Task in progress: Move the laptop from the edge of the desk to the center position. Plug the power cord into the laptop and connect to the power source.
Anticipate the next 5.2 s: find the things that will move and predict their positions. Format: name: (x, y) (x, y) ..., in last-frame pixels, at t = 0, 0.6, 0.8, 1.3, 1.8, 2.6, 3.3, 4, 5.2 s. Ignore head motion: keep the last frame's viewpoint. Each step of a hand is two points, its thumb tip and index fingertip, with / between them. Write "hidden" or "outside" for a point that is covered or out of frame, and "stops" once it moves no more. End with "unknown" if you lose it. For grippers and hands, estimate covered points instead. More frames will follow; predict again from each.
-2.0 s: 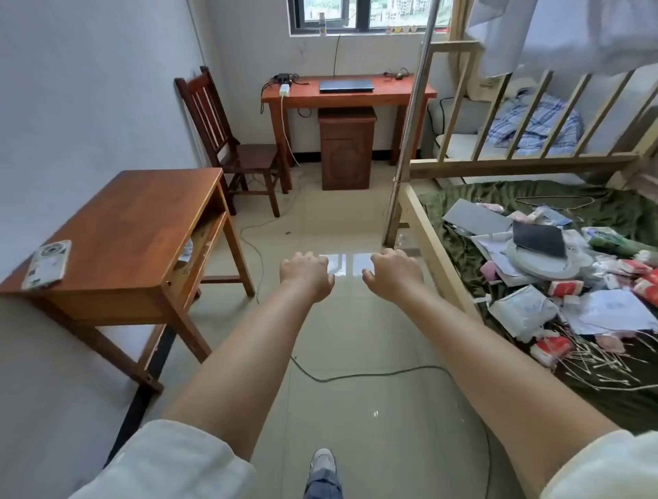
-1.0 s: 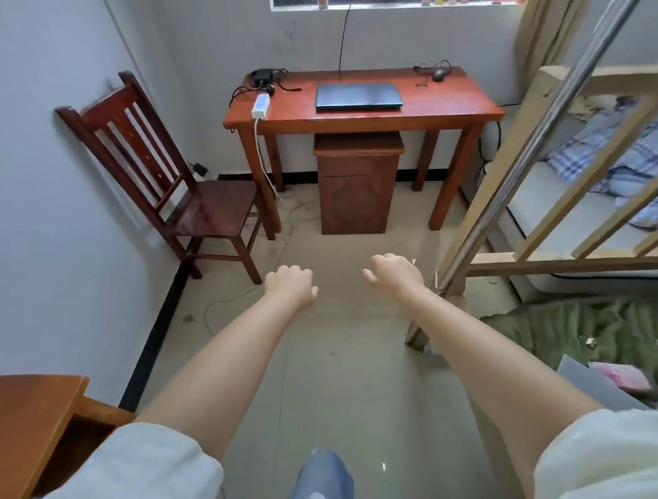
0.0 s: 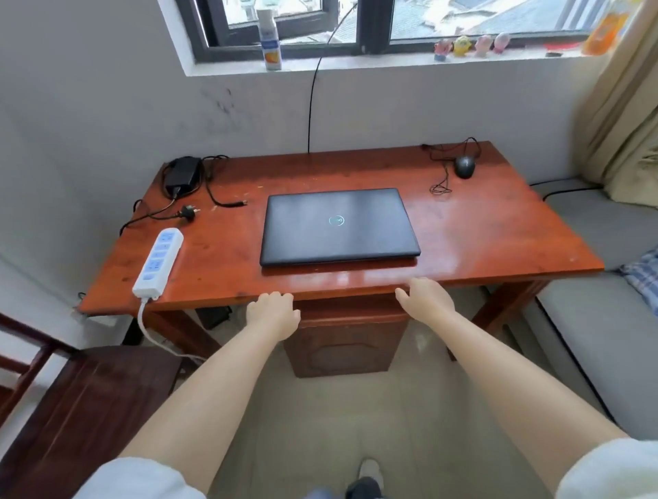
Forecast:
black Dell laptop: (338, 225) (336, 224) (336, 226) (338, 204) (338, 198) (309, 182) stops
black charger cable with barrel connector: (228, 204) (228, 204) (228, 204) (228, 204) (228, 204) (236, 208) (241, 201) (264, 199) (265, 195)
left hand: (295, 306)/(285, 302) (285, 220)/(264, 223) (287, 216)/(265, 230) (291, 202)/(268, 212) (290, 205)/(269, 214) (232, 202)/(233, 205) (236, 196)/(237, 199) (258, 198)/(257, 197) (255, 192)/(259, 188)
right hand: (399, 287)/(406, 286) (384, 218)/(404, 218) (381, 213)/(404, 224) (383, 197)/(403, 209) (382, 200)/(403, 201) (263, 197)/(278, 186) (275, 187)/(281, 182) (282, 185)/(293, 189) (284, 187)/(292, 189)

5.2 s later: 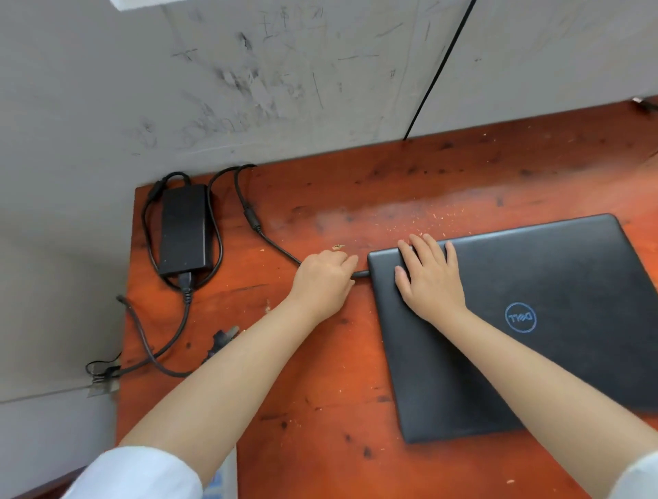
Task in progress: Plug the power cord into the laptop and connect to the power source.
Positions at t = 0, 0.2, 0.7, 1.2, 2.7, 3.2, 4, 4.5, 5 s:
black power cord with mains plug: (223, 339) (223, 339) (224, 349) (161, 445) (168, 470) (169, 466) (169, 488) outside (189, 478)
left hand: (343, 281)/(346, 266) (267, 325)/(270, 305) (211, 355)/(201, 344) (143, 466)/(144, 447) (178, 442)/(183, 425) (178, 436)/(177, 430) (189, 431)/(188, 424) (196, 425)/(191, 439) (209, 420)/(202, 430)
right hand: (401, 267)/(405, 251) (369, 288)/(368, 263) (302, 351)/(300, 310) (270, 399)/(273, 358) (283, 423)/(277, 388) (293, 437)/(286, 409) (292, 435)/(286, 408) (290, 437)/(286, 410) (291, 433)/(287, 404)

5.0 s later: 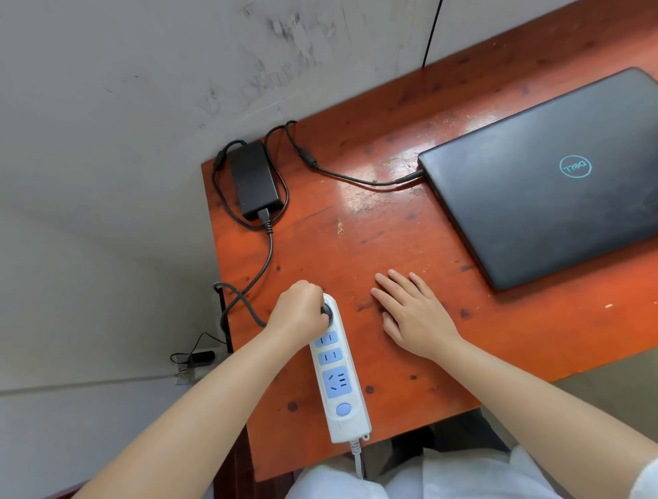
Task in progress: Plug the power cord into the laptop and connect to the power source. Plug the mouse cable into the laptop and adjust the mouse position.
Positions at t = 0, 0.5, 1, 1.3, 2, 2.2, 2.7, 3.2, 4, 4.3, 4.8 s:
mouse cable with USB plug: hidden hidden outside outside outside outside outside outside outside outside (647, 111)
left hand: (318, 306)/(315, 311) (312, 310)/(313, 313) (458, 219)/(442, 205) outside outside outside outside outside outside outside/(613, 125) (633, 131)/(593, 126)
right hand: (387, 319)/(379, 293) (385, 316)/(374, 291) (570, 213)/(560, 177) outside outside outside outside outside outside outside outside/(650, 94)

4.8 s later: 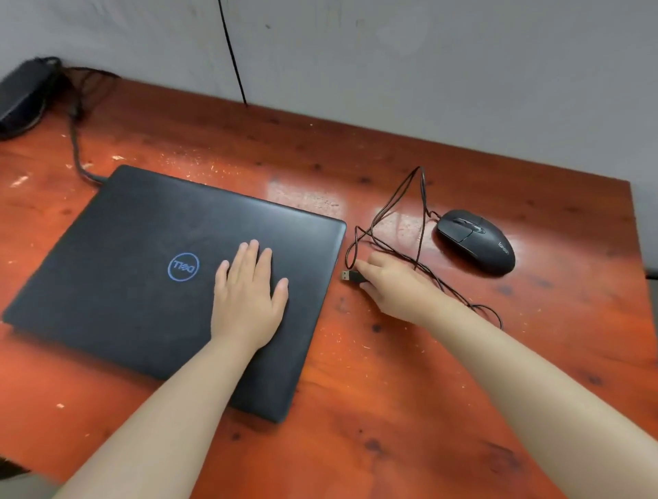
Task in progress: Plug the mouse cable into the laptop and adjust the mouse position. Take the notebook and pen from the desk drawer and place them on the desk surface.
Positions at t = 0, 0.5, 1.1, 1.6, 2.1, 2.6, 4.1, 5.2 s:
black wired mouse: (475, 242) (475, 242) (475, 242) (475, 242) (475, 242) (464, 236) (333, 422) (357, 460)
mouse cable with USB plug: (353, 277) (340, 275) (348, 262) (345, 263) (343, 263) (350, 266) stops
left hand: (278, 276)/(263, 248) (277, 277)/(262, 249) (277, 279)/(262, 251) (277, 276)/(261, 247) (277, 275)/(260, 241) (277, 275)/(259, 242) (122, 442)/(126, 385) (129, 438)/(144, 389)
right hand: (358, 278)/(353, 260) (345, 278)/(348, 286) (353, 261)/(350, 252) (347, 263)/(352, 252) (345, 267)/(353, 261) (451, 260)/(451, 210) (304, 429)/(335, 396) outside/(287, 483)

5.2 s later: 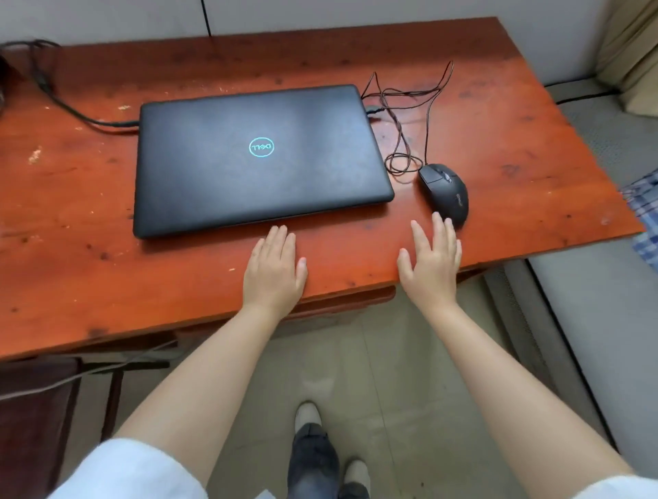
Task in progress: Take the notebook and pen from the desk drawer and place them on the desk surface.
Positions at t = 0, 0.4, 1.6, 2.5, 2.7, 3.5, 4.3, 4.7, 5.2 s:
wooden drawer: hidden (293, 330) (296, 336) (295, 355) (294, 367) (299, 353) stops
gray ring-bound notebook: hidden hidden hidden (277, 366) (277, 366) (279, 339) (279, 341) (282, 335) (283, 375)
gray and black pen: hidden hidden hidden hidden hidden (302, 358) (304, 359) (326, 317) (333, 367)
left hand: (299, 260)/(286, 234) (259, 375)/(238, 348) (247, 338)/(188, 346) (259, 362)/(241, 354) (261, 384)/(242, 379) (269, 353)/(227, 330) (256, 358)/(244, 351) (261, 355)/(238, 342) (278, 396)/(267, 357)
right hand: (404, 253)/(413, 227) (374, 339)/(383, 317) (365, 320)/(384, 310) (312, 354)/(331, 343) (316, 373)/(335, 365) (310, 359)/(314, 352) (317, 360)/(314, 355) (313, 340)/(325, 326) (313, 359)/(318, 371)

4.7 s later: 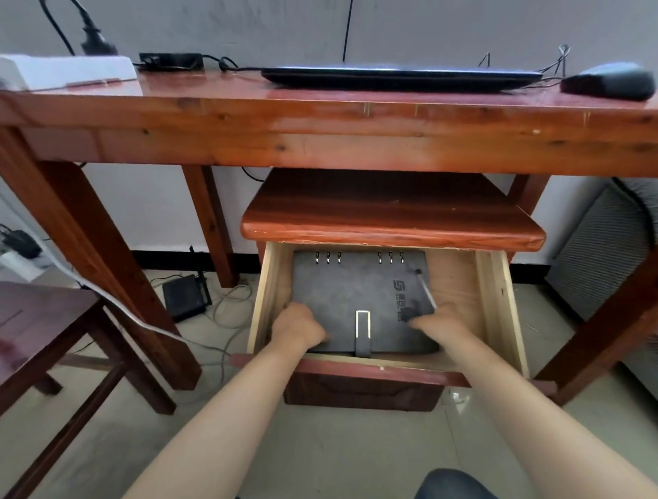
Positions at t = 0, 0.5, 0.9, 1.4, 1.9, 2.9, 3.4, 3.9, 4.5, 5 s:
wooden drawer: (386, 324) (386, 324) (386, 324) (386, 324) (388, 332) (388, 273) (393, 257) hidden hidden hidden
gray ring-bound notebook: (362, 301) (372, 306) (349, 308) (374, 221) (379, 207) (379, 206) (376, 199) (321, 129) outside (167, 29)
gray and black pen: (427, 292) (455, 314) (464, 298) (488, 257) (421, 426) (402, 296) (465, 250) (531, 98) outside (244, 43)
left hand: (325, 335)/(296, 314) (357, 347)/(350, 283) (315, 379)/(317, 331) (365, 272)/(359, 230) (382, 237)/(379, 202) (378, 236)/(379, 202) (374, 241)/(376, 215) (243, 148)/(214, 215) outside/(65, 34) (141, 67)/(125, 93)
right hand: (405, 325)/(421, 317) (419, 306)/(428, 317) (423, 299)/(419, 309) (460, 237)/(461, 265) (415, 407)/(424, 384) (407, 305)/(411, 279) (435, 233)/(437, 242) (463, 125)/(465, 107) (232, 7)/outside (242, 63)/(233, 47)

